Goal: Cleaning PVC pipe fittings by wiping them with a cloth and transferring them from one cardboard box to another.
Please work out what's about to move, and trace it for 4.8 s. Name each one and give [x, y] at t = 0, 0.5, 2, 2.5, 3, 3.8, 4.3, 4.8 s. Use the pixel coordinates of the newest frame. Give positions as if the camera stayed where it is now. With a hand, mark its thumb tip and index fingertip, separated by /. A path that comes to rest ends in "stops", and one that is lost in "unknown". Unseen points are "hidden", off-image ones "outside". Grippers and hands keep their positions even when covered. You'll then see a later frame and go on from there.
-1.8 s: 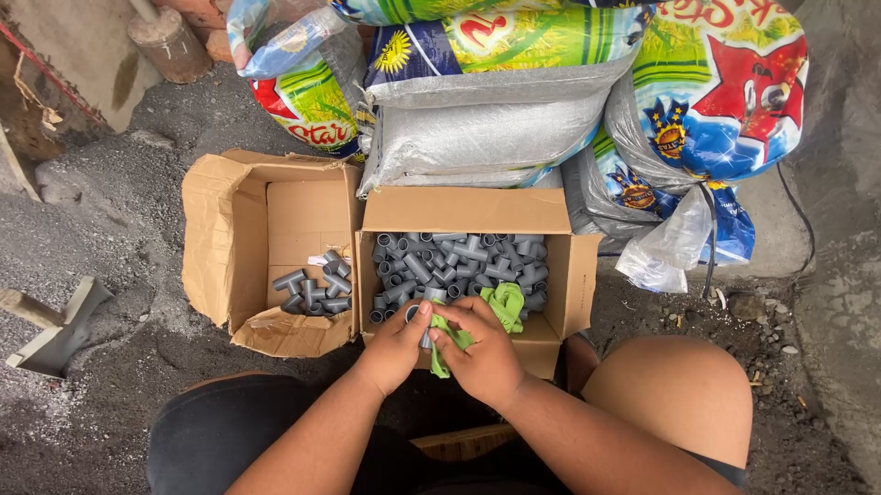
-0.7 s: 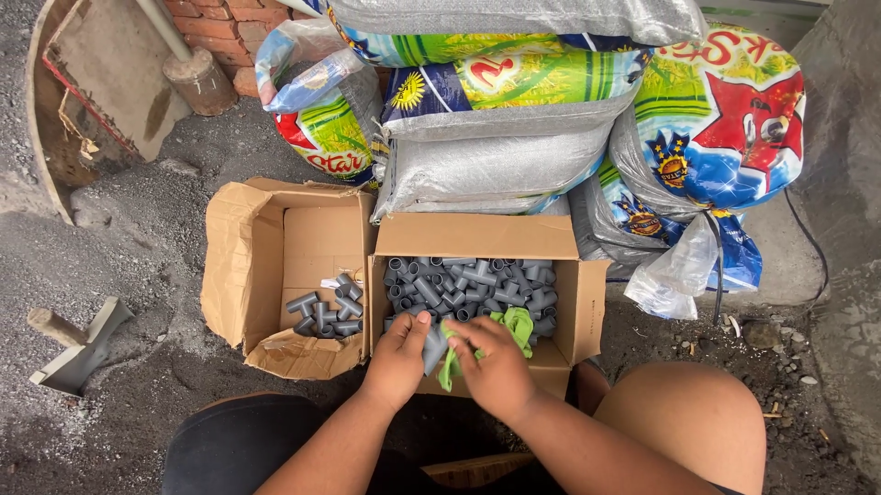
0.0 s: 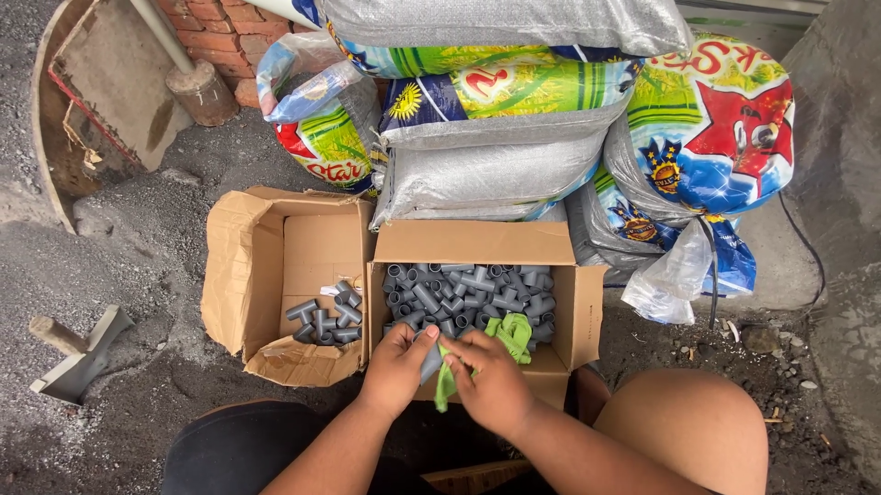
left hand: [433, 328]/[412, 354] [415, 318]/[426, 346] [416, 316]/[432, 347] [420, 318]/[439, 342] [414, 318]/[427, 321] [414, 320]/[436, 331] [425, 338]/[441, 341] [420, 325]/[442, 354]
right hand: [448, 361]/[437, 336] [453, 354]/[446, 331] [437, 382]/[421, 383] [458, 345]/[448, 330] [456, 346]/[450, 325] [452, 363]/[440, 340] [447, 376]/[433, 354] [446, 372]/[435, 351]

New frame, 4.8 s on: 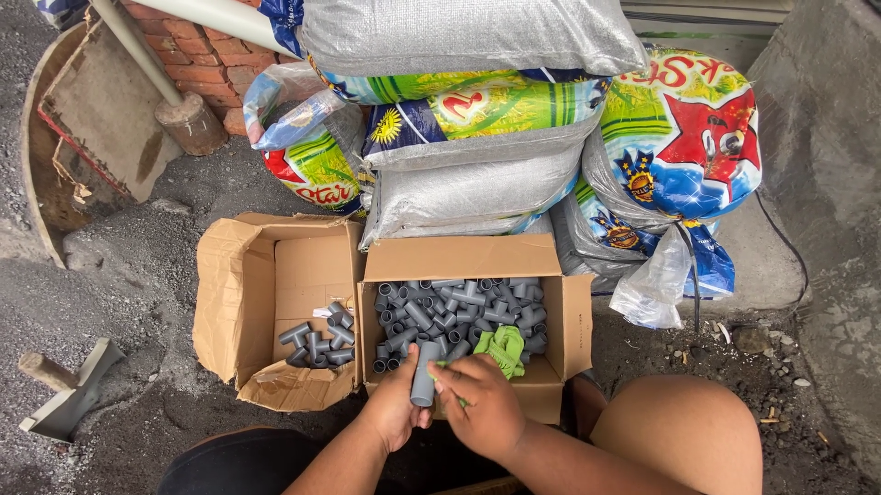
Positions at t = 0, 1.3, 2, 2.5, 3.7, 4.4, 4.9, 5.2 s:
gray PVC tee fitting: [425, 373] [440, 374] [435, 365] [435, 361] [427, 350] [423, 358] [430, 371] [431, 375]
left hand: [413, 343]/[436, 371] [436, 358]/[445, 371] [436, 358]/[448, 351] [438, 362]/[441, 348] [413, 343]/[423, 332] [402, 349]/[411, 335] [416, 343]/[426, 355] [420, 346]/[430, 367]
right hand: [440, 389]/[428, 367] [453, 364]/[449, 342] [460, 354]/[453, 341] [456, 362]/[450, 345] [434, 392]/[426, 384] [431, 391]/[428, 383] [449, 360]/[446, 344] [443, 367]/[437, 355]

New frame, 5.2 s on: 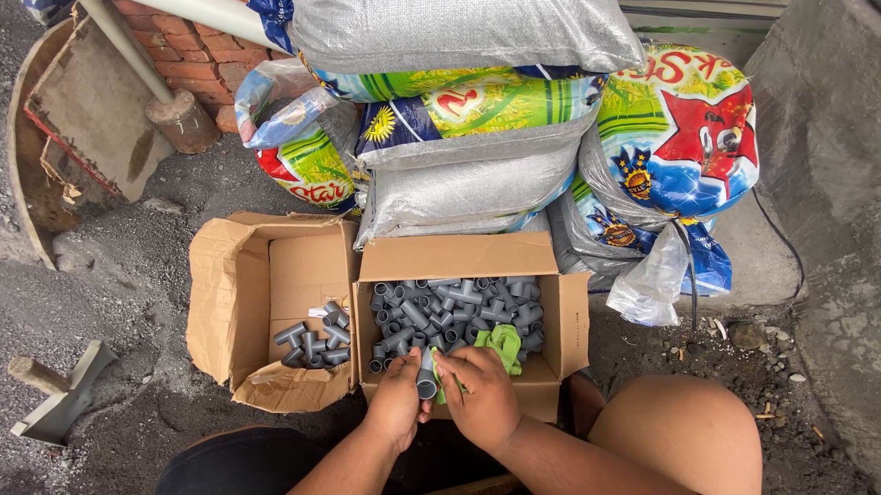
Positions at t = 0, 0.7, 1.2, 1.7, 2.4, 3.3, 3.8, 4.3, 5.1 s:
green cloth: [498, 348] [503, 346] [500, 351] [503, 343] [467, 369] [462, 372] [503, 344] stops
left hand: [416, 347]/[426, 368] [436, 355]/[442, 383] [428, 351]/[430, 388] [443, 372]/[449, 356] [448, 380]/[444, 341] [448, 378]/[445, 337] [444, 373]/[443, 340] [441, 383]/[442, 346] [442, 367]/[452, 360]
right hand: [439, 368]/[433, 356] [445, 364]/[437, 358] [435, 386]/[428, 371] [453, 358]/[446, 345] [466, 345]/[458, 336] [458, 352]/[451, 347] [452, 362]/[446, 355] [448, 371]/[442, 369] [455, 361]/[449, 354]

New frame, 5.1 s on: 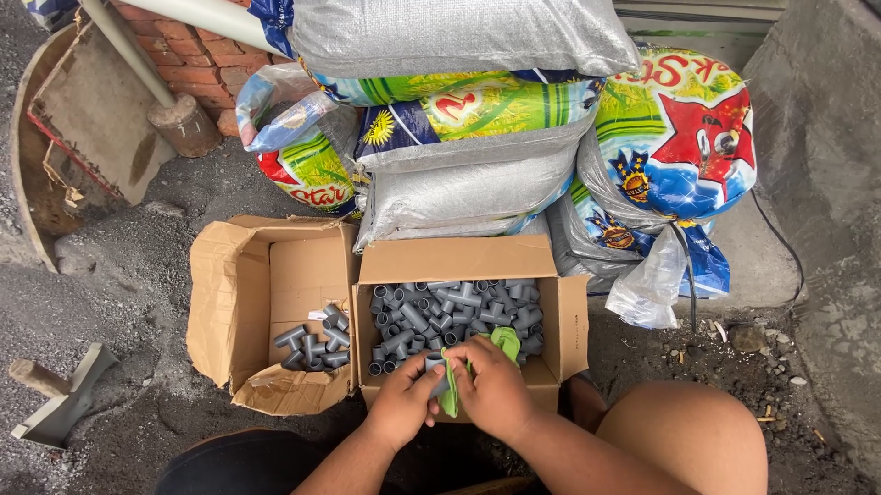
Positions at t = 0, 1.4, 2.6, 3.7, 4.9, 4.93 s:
green cloth: [501, 345] [501, 349] [466, 378] [469, 379] [505, 359] [502, 358]
gray PVC tee fitting: [436, 375] [425, 366] [395, 359] hidden hidden hidden
left hand: [440, 369]/[450, 361] [416, 344]/[413, 367] [376, 336]/[392, 357] [370, 340]/[362, 332] [461, 356]/[453, 347] [459, 358]/[450, 347]
right hand: [453, 362]/[448, 356] [449, 368]/[443, 364] [457, 345]/[451, 348] [466, 340]/[459, 343] [500, 316]/[512, 326] [497, 318]/[508, 327]

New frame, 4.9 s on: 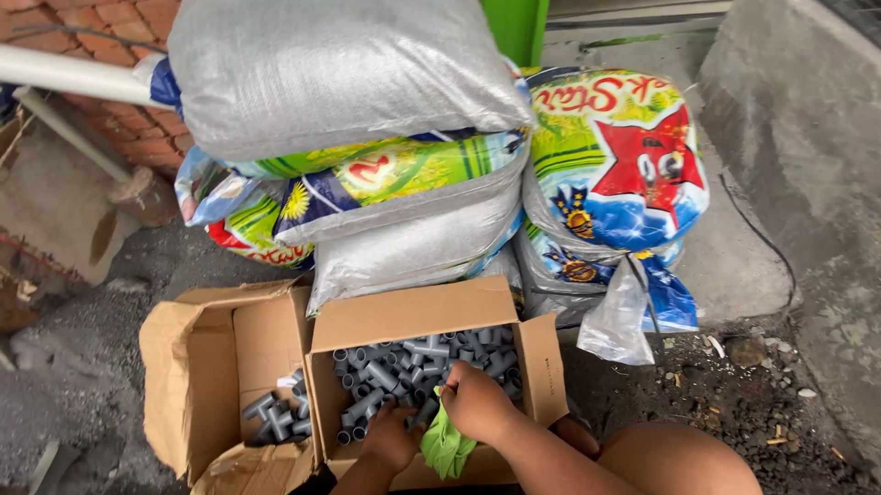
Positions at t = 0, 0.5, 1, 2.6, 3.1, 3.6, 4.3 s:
gray PVC tee fitting: hidden hidden [401, 428] [399, 486] [400, 487] [399, 479] [400, 465]
small dark scrap: hidden [441, 401] [432, 404] hidden hidden [664, 261] [621, 168]
left hand: [423, 425]/[415, 411] [393, 440]/[401, 425] [402, 429]/[403, 418] [408, 454]/[403, 468] [408, 454]/[404, 465] [408, 452]/[403, 461] [412, 446]/[402, 459]
right hand: [443, 387]/[455, 397] [439, 408]/[432, 414] [433, 408]/[425, 412] unknown

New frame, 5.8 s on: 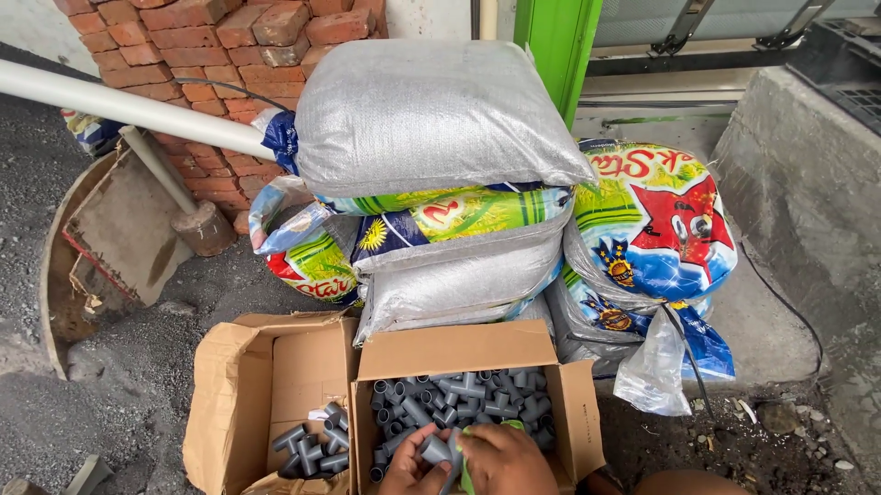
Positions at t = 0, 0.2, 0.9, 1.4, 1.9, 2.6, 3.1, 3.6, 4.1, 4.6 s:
green cloth: [490, 447] [507, 439] [503, 438] [505, 437] [504, 442] [503, 442] [502, 437] [504, 437] [506, 443] [503, 449]
right hand: [466, 457]/[455, 432] [450, 457]/[457, 453] [453, 456]/[447, 435] [451, 461]/[446, 447] [448, 465]/[442, 452] [448, 465]/[443, 448] [453, 461]/[448, 448] [452, 466]/[447, 454] [448, 474]/[443, 466] [446, 493]/[444, 486]

